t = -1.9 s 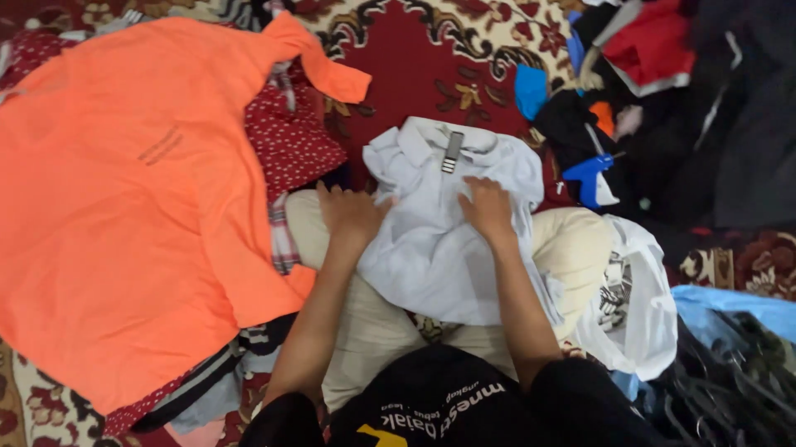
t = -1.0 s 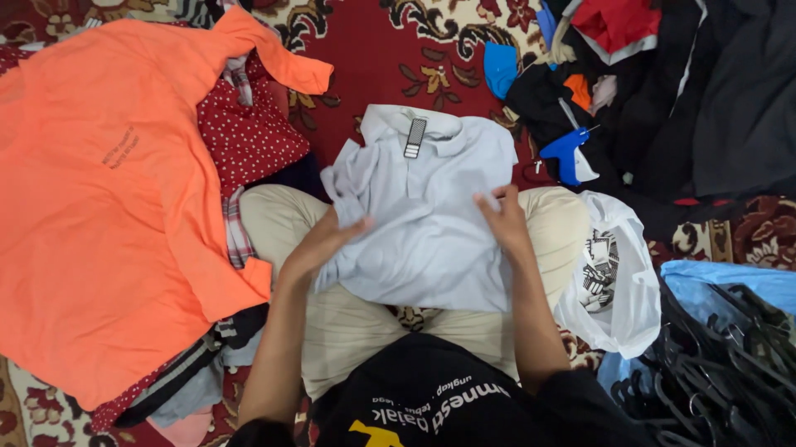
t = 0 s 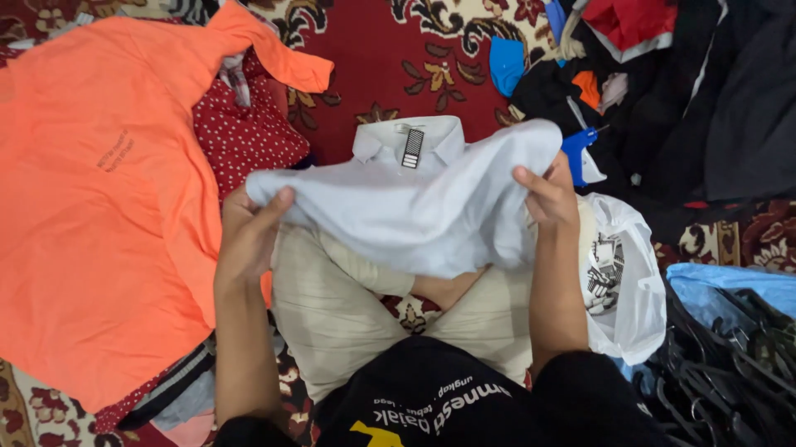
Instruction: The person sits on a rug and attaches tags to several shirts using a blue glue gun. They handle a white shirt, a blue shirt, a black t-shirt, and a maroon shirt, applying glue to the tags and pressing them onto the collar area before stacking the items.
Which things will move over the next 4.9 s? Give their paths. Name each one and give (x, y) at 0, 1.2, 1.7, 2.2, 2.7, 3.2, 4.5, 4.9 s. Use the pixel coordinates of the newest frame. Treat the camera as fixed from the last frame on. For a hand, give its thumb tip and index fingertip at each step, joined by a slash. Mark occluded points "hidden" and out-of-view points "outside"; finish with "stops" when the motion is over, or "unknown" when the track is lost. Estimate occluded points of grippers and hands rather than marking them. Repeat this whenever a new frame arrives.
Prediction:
pale white collared shirt: (408, 201) outside outside outside outside outside (284, 19) (284, 19)
left hand: (289, 189)/(288, 185) outside (247, 41)/(225, 44) (252, 78)/(237, 70) (242, 65)/(218, 48) (225, 58)/(220, 44) (461, 130)/(473, 122) (604, 183)/(631, 177)

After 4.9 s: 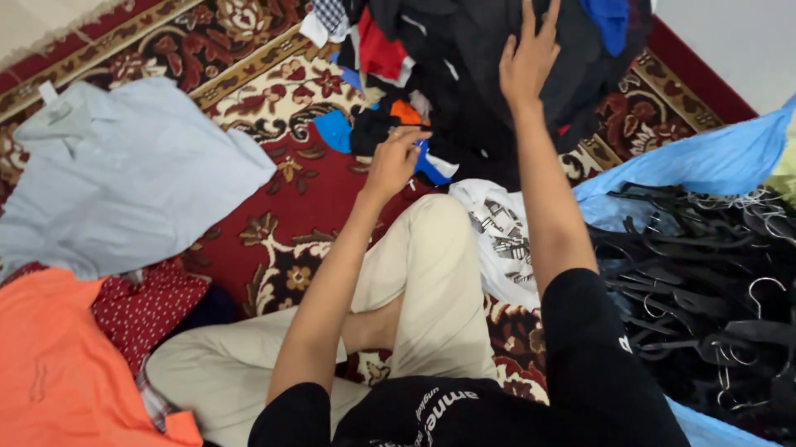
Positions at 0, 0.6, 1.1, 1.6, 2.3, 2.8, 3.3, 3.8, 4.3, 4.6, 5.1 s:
royal blue collared shirt: (607, 19) (582, 25) (449, 68) (367, 127) (250, 236) (273, 254) (224, 226) (267, 228) (267, 226) (282, 260) (313, 268)
left hand: (414, 152)/(427, 136) (445, 98)/(453, 87) (390, 92)/(390, 78) (361, 130)/(351, 108) (202, 276)/(166, 256) (180, 331)/(146, 308) (131, 278)/(81, 261) (223, 289)/(196, 275) (204, 292)/(219, 269) (236, 348)/(246, 330) (279, 291)/(275, 279)
right hand: (509, 41)/outside (493, 9)/(493, 12) (418, 129)/(410, 123) (385, 107)/(368, 118) (338, 177)/(333, 172) (388, 145)/(391, 144) (350, 125)/(353, 101) (376, 182)/(368, 159) (370, 212)/(378, 194) (399, 175)/(401, 171) (374, 205)/(356, 188)

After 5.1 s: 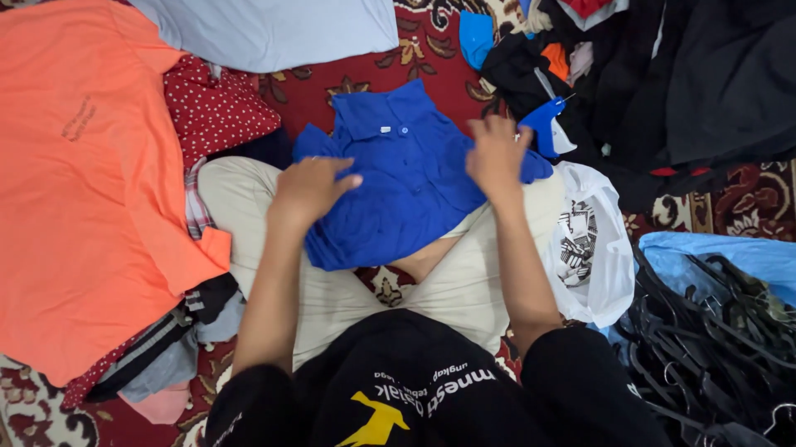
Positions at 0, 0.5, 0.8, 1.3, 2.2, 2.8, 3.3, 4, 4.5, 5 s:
left hand: (352, 180)/(350, 166) (379, 131)/(376, 125) (376, 141)/(375, 128) (377, 130)/(373, 130) (373, 124)/(376, 128) (371, 123)/(371, 124) (380, 127)/(382, 128) (380, 130)/(377, 132) (370, 126)/(371, 125) (371, 135)/(373, 132)
right hand: (474, 154)/(471, 126) (397, 163)/(396, 151) (396, 162)/(395, 153) (393, 153)/(386, 142) (380, 135)/(384, 131) (385, 137)/(389, 135) (386, 129)/(390, 123) (388, 132)/(388, 125) (413, 148)/(412, 149) unknown

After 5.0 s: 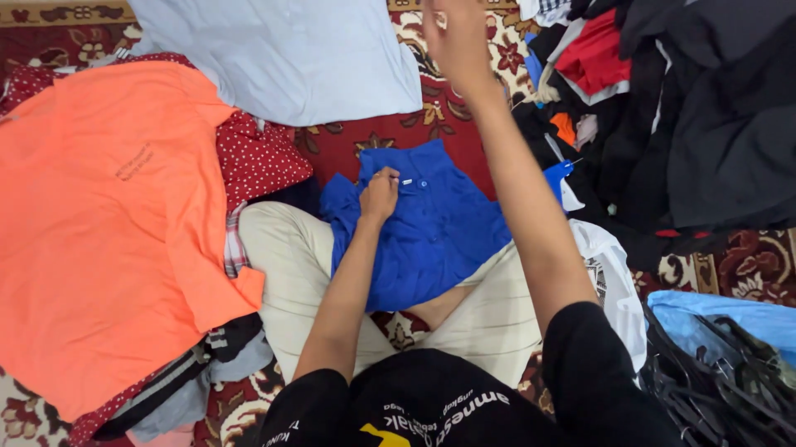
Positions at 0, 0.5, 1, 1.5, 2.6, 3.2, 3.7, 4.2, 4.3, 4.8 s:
royal blue collared shirt: (420, 230) (417, 231) (412, 222) (409, 221) (413, 220) (416, 219) (408, 219) stops
black and white striped tag: hidden hidden hidden hidden (593, 268) (606, 264) (463, 205) (411, 203) stops
left hand: (395, 179)/(397, 175) (399, 189)/(399, 184) (402, 191)/(399, 187) (397, 177)/(394, 184) (402, 183)/(399, 184) (399, 177)/(400, 184) (403, 181)/(400, 181) (407, 185)/(410, 173) (406, 184)/(411, 171) (408, 191)/(413, 176)

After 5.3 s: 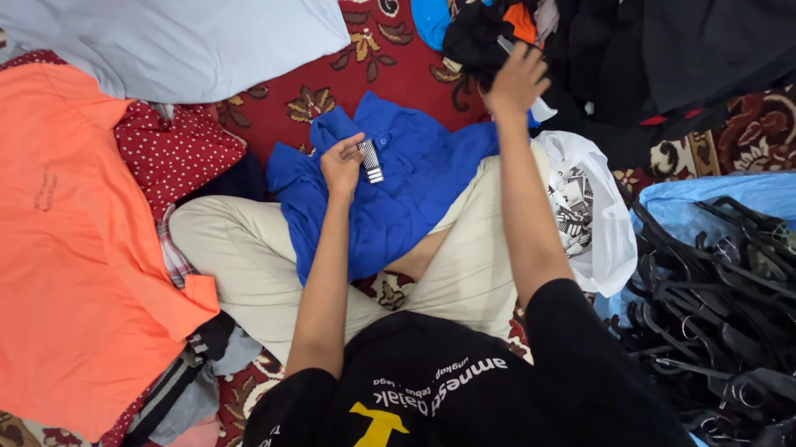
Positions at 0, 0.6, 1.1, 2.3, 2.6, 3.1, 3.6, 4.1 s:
blue and white tagging gun: (535, 109) (513, 91) (415, 132) (402, 158) stops
right hand: (501, 88)/(522, 47) (501, 100)/(537, 70) (396, 123)/(401, 128) (387, 142)/(384, 154) (389, 139)/(384, 154) (388, 137)/(384, 154) (384, 142)/(383, 152) (384, 142)/(385, 150)

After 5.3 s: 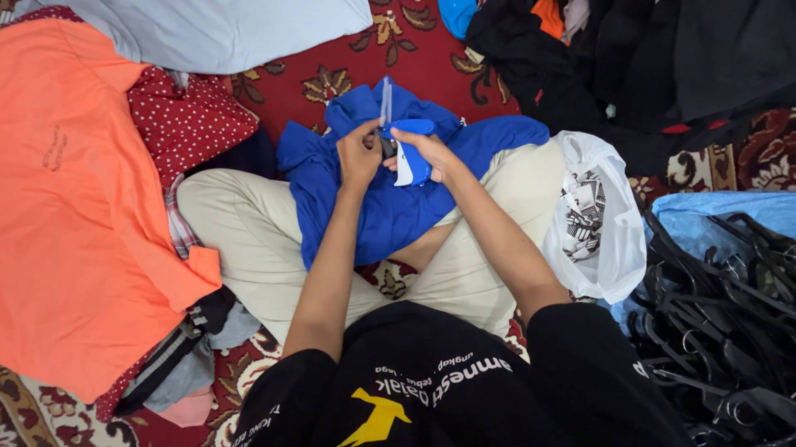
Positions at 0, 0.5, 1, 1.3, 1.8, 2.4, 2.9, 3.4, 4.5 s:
left hand: (374, 141)/(381, 120) (372, 136)/(374, 115) (370, 136)/(370, 120) (371, 136)/(364, 128) (377, 132)/(364, 127) (374, 136)/(362, 131) (369, 132)/(361, 132) (363, 132)/(372, 123) (364, 131)/(365, 127)
right hand: (393, 132)/(402, 142) (388, 131)/(397, 134) (386, 130)/(392, 130) (386, 131)/(391, 132) (386, 131)/(393, 132) (384, 135)/(394, 153) (385, 134)/(391, 153) (392, 129)/(396, 152) (383, 145)/(390, 158)

